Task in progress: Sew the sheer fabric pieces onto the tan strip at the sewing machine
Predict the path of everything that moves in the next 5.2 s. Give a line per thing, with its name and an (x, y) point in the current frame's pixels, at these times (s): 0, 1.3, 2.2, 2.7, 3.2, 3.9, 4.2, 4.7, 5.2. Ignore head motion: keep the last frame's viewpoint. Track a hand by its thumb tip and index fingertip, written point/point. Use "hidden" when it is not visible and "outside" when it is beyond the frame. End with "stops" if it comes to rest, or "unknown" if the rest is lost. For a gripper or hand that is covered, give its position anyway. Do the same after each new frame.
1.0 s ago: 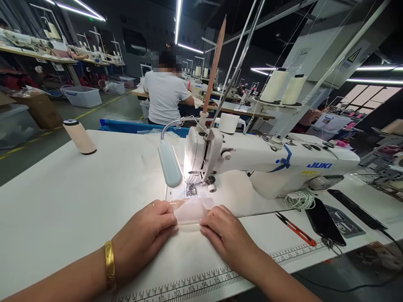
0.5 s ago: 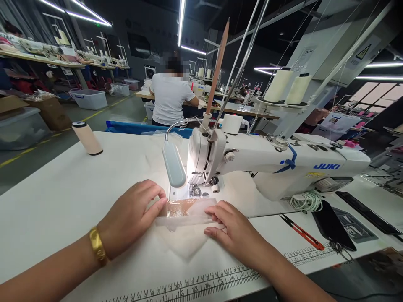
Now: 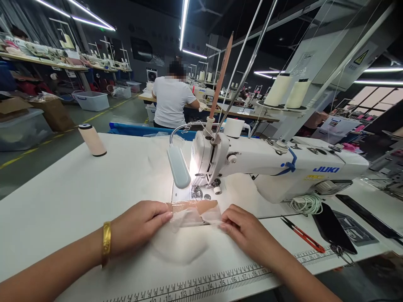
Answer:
sheer fabric piece: (188, 228) (191, 244) (187, 222) (189, 221) (188, 220) (189, 220) (190, 219) (188, 220) (186, 238)
left hand: (174, 210)/(156, 225) (194, 234)/(183, 246) (193, 210)/(185, 214) (194, 206)/(182, 213) (194, 206)/(181, 215) (192, 204)/(181, 215) (192, 205)/(181, 214) (192, 210)/(181, 215) (187, 224)/(175, 229)
right hand: (225, 218)/(227, 226) (207, 223)/(190, 224) (192, 211)/(199, 218) (194, 208)/(199, 215) (193, 209)/(196, 214) (194, 208)/(198, 211) (197, 203)/(200, 211) (199, 203)/(201, 213) (199, 225)/(205, 237)

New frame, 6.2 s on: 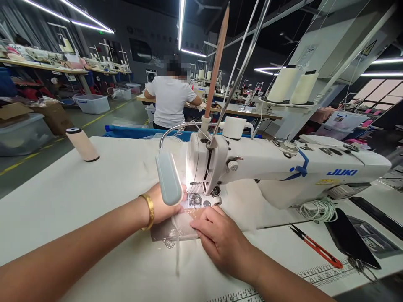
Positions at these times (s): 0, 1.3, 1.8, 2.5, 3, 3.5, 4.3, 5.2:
sheer fabric piece: (180, 232) (185, 221) (186, 222) (187, 218) (188, 217) (188, 214) (188, 210) (181, 189)
right hand: (203, 228)/(190, 231) (199, 229)/(190, 228) (199, 227)/(189, 226) (202, 224)/(190, 226) (203, 226)/(189, 228) (203, 228)/(189, 227) (201, 222)/(189, 218) (240, 237)/(228, 226)

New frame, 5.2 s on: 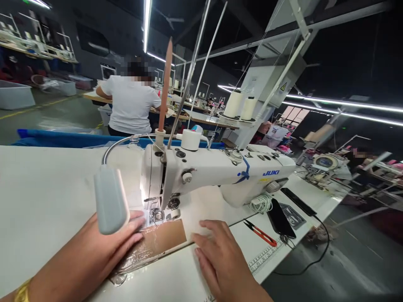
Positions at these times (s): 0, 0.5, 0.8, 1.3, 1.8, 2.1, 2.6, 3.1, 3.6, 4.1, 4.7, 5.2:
sheer fabric piece: hidden (190, 265) (183, 274) outside outside outside outside (145, 279) outside (133, 275) (133, 274) (136, 268)
left hand: (136, 236)/(146, 223) (156, 266)/(170, 271) (176, 267)/(177, 272) outside outside (123, 300)/outside (121, 285)/outside (123, 294)/(124, 298) outside (138, 249)/(122, 266) (140, 251)/(126, 268) (140, 245)/(121, 269)
right hand: (201, 250)/(190, 241) (211, 253)/(200, 246) (200, 259)/(188, 258) outside/(146, 280) outside outside/(134, 289) (148, 289)/(160, 281) (161, 275)/(154, 258) outside (134, 270)/(147, 260) (141, 259)/(153, 269) (144, 254)/(156, 261)

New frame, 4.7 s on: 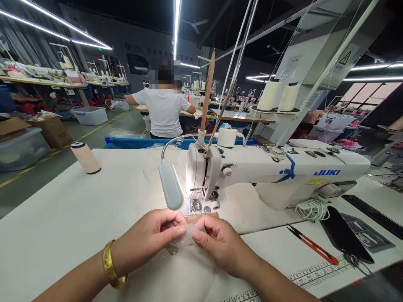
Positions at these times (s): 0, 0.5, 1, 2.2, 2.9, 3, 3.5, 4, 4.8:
sheer fabric piece: (186, 243) (187, 240) (190, 239) (180, 238) (188, 229) (189, 228) (188, 227) (189, 226) (190, 220)
left hand: (189, 227)/(180, 238) (189, 222)/(176, 238) (189, 224)/(177, 237) (190, 222)/(179, 217) (187, 217)/(188, 211) (188, 218)/(188, 210) (189, 217)/(187, 213) (188, 216)/(189, 224) (185, 224)/(190, 235)
right hand: (191, 233)/(199, 244) (193, 230)/(201, 239) (195, 228)/(203, 235) (208, 234)/(192, 237) (209, 235)/(195, 237) (209, 235)/(196, 238) (207, 233)/(191, 228) (205, 231)/(190, 227) (204, 230)/(191, 230)

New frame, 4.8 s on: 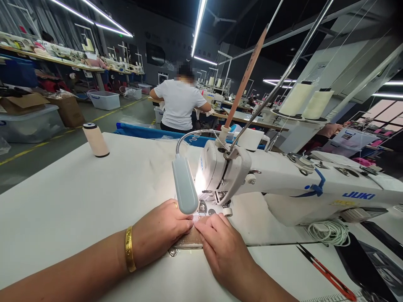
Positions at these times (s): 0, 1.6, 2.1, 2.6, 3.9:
sheer fabric piece: hidden (244, 207) (251, 211) (206, 233) (198, 264)
right hand: (208, 234)/(193, 231) (251, 215)/(246, 206) (262, 209)/(259, 214) (235, 255)/(225, 253) (219, 244)/(220, 255)

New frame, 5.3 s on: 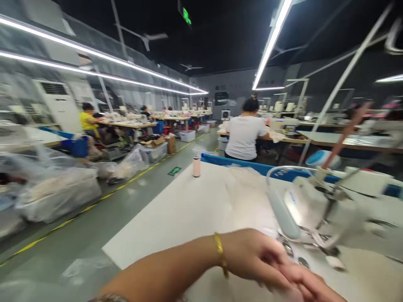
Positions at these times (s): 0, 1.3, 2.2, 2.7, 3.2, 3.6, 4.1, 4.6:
sheer fabric piece: (286, 294) (289, 271) (290, 265) (294, 271) (294, 272) (293, 272) (293, 272) (280, 287)
right hand: (262, 270)/(255, 260) (295, 265)/(301, 282) (301, 266)/(296, 262) (305, 255)/(308, 271) (307, 255)/(303, 265) (306, 252)/(304, 264) (307, 254)/(306, 264) outside

